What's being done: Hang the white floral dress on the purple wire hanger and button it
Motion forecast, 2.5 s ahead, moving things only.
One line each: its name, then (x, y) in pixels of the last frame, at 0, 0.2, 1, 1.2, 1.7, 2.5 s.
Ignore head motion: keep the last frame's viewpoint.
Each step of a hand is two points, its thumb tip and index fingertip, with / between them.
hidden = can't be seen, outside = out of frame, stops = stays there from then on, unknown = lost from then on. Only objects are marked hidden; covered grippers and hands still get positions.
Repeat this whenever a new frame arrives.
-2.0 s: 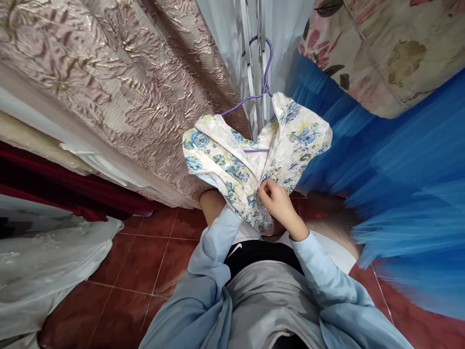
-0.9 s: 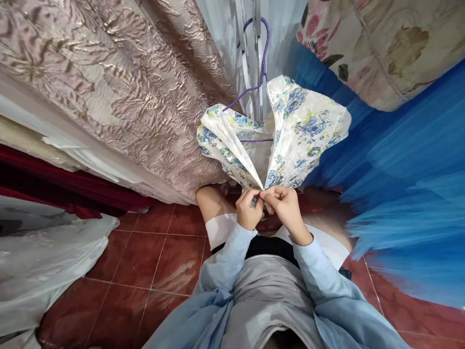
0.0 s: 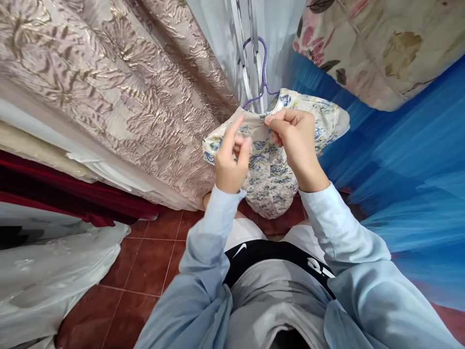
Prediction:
white floral dress: (272, 155) (272, 151) (281, 153) (288, 161) (286, 205) (285, 173)
left hand: (253, 145)/(250, 127) (265, 114)/(261, 117) unknown
right hand: (264, 119)/(269, 130) (262, 121)/(268, 131) (247, 175)/(247, 164) (256, 176)/(254, 170) (289, 203)/(300, 208) (304, 137)/(311, 137)

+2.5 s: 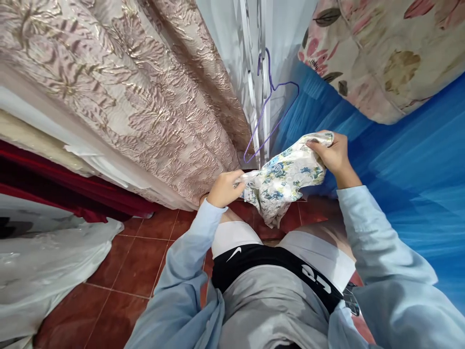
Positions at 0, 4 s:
white floral dress: (283, 177) (247, 162)
left hand: (242, 183)/(246, 183) (214, 200)/(218, 192)
right hand: (304, 143)/(311, 144) (263, 207)/(272, 215)

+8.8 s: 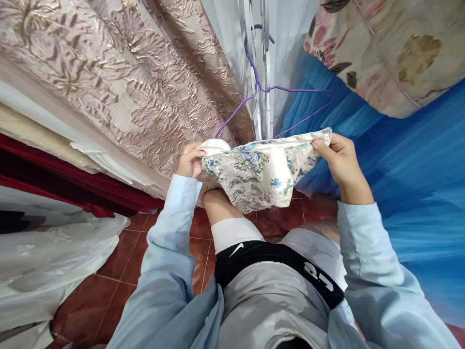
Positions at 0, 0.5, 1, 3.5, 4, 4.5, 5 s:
white floral dress: (263, 170) (241, 177) (234, 170) (256, 158) (243, 169) (263, 165) (278, 156)
purple wire hanger: (259, 95) (259, 95) (251, 97) hidden (270, 94) stops
left hand: (203, 154)/(204, 153) (218, 147)/(221, 145) (220, 122)/(230, 121) unknown
right hand: (311, 142)/(306, 145) (267, 137)/(271, 146) (265, 154)/(261, 160) (234, 234)/(219, 225) (256, 195)/(266, 196) (268, 199)/(276, 211) (272, 203)/(280, 213)

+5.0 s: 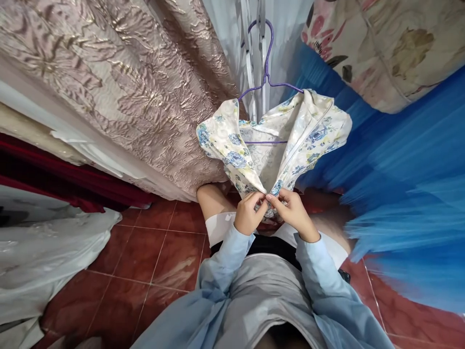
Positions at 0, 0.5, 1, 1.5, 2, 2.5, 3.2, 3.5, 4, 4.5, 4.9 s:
white floral dress: (272, 150) (273, 146) (271, 142) (275, 142) (272, 146) (261, 140) (292, 162) (280, 195) (296, 208) (265, 184) (258, 160)
left hand: (265, 201)/(267, 204) (272, 197)/(269, 203) (261, 94)/(258, 107) (277, 120)/(268, 128) (265, 121)/(262, 119) (183, 91)/(168, 83) (248, 176)/(249, 174) (264, 170)/(263, 170) (282, 206)/(279, 205) (219, 180)/(218, 184) (192, 125)/(199, 125)
right hand: (266, 197)/(273, 207) (267, 198)/(268, 198) (266, 193)/(269, 199) (279, 151)/(272, 153) (264, 116)/(262, 129) (264, 152)/(268, 161) (271, 179)/(274, 186) (282, 187)/(285, 179) (306, 171)/(304, 175) (291, 123)/(290, 139) (300, 122)/(305, 138)

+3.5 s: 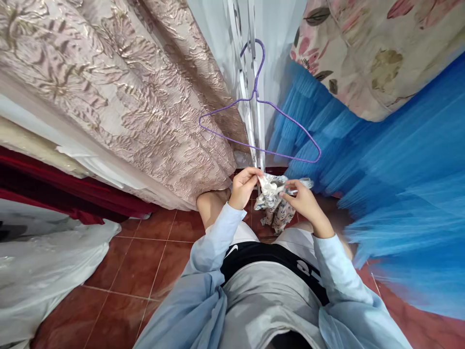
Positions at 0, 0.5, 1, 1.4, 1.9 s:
white floral dress: (278, 201) (293, 214) (263, 191) (255, 167) (262, 157)
left hand: (261, 177)/(260, 177) (280, 212)/(277, 210) (218, 188)/(217, 192) (192, 135)/(198, 135) (210, 114)/(211, 120)
right hand: (280, 192)/(283, 184) (300, 177)/(298, 181) (284, 132)/(285, 147) (292, 131)/(299, 145) (296, 126)/(308, 145)

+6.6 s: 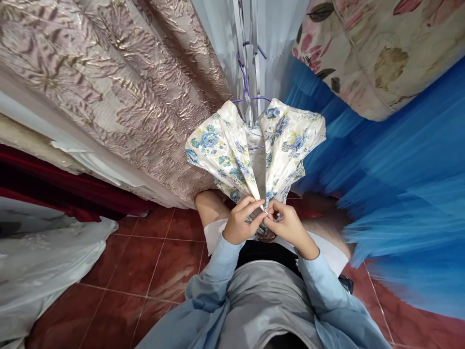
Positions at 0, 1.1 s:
left hand: (263, 214)/(266, 202) (268, 211)/(273, 211)

